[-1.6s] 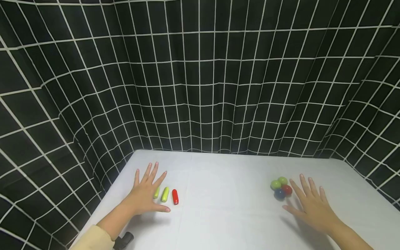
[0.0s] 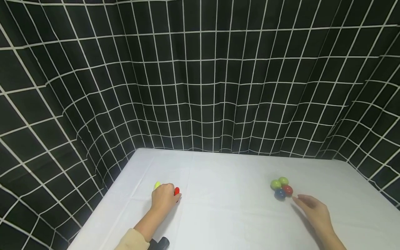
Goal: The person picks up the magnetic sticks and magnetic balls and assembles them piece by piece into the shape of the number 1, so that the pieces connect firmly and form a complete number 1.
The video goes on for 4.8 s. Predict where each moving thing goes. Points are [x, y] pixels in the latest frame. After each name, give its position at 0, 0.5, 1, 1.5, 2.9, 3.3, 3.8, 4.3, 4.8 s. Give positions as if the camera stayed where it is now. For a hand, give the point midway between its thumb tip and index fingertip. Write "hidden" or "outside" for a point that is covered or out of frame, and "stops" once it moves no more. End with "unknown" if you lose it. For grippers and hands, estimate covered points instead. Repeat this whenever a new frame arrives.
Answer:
red magnetic stick: [176, 192] [180, 193] [190, 193] [200, 195] [216, 201] stops
blue magnetic ball: [280, 194] [280, 194] [280, 194] [280, 194] [280, 194] [280, 194] [276, 193] [272, 192] [266, 191]
left hand: [180, 197] [182, 197] [193, 197] [204, 198] [221, 202] stops
right hand: [303, 196] [302, 197] [303, 198] [302, 198] [292, 197] [290, 196] [286, 196] [278, 192] [272, 191]

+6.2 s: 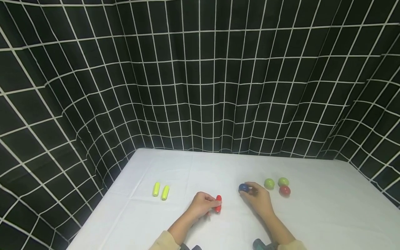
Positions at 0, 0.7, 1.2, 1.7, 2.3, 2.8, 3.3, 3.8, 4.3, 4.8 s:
red magnetic stick: [219, 203] [227, 203] stops
blue magnetic ball: [244, 188] [235, 188] [231, 189] stops
left hand: [223, 204] [232, 204] stops
right hand: [247, 188] [239, 187] [235, 188] [234, 188] [233, 189] [233, 189] [233, 190] [233, 190] [237, 188] [249, 199]

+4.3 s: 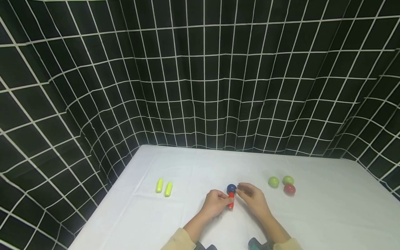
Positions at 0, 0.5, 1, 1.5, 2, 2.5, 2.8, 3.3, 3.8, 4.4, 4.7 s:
right hand: [241, 187] [253, 198] [269, 204] [287, 206] [296, 204] [302, 199] [301, 196] [299, 192] [297, 190] stops

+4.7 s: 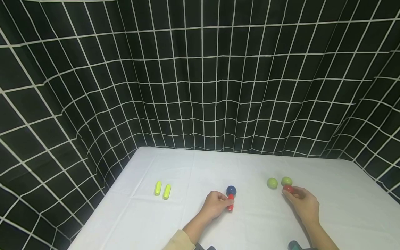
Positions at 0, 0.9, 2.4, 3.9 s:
red magnetic ball: [288, 190] [283, 192] [269, 198] [247, 209]
right hand: [294, 189] [289, 192] [273, 198] [250, 210]

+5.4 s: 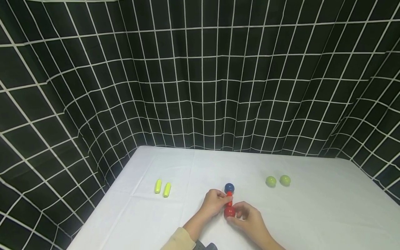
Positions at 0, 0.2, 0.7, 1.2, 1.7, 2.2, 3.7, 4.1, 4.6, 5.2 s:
yellow-green magnetic stick: [167, 190] [167, 190] [167, 190] [167, 190] [167, 190] [167, 190] [168, 188] [170, 188] [173, 192] [178, 197]
left hand: [234, 200] [234, 200] [234, 200] [220, 200] [201, 201] [179, 201] [172, 191] [173, 191] [176, 195] [182, 200]

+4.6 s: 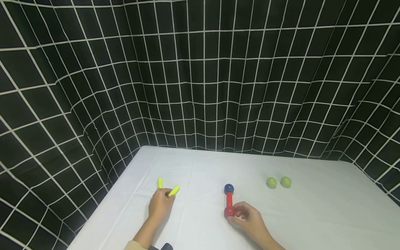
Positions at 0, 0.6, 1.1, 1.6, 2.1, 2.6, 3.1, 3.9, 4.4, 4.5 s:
yellow-green magnetic stick: [174, 191] [179, 196] [193, 202] [199, 209] [204, 213] [212, 214] [217, 217] [223, 219] [226, 220] [226, 220]
left hand: [177, 194] [183, 199] [197, 207] [204, 213] [209, 216] [217, 217] [222, 219] [228, 221] [231, 223] [232, 223]
right hand: [234, 213] [233, 214] [234, 213] [234, 213] [234, 212] [234, 208] [232, 206] stops

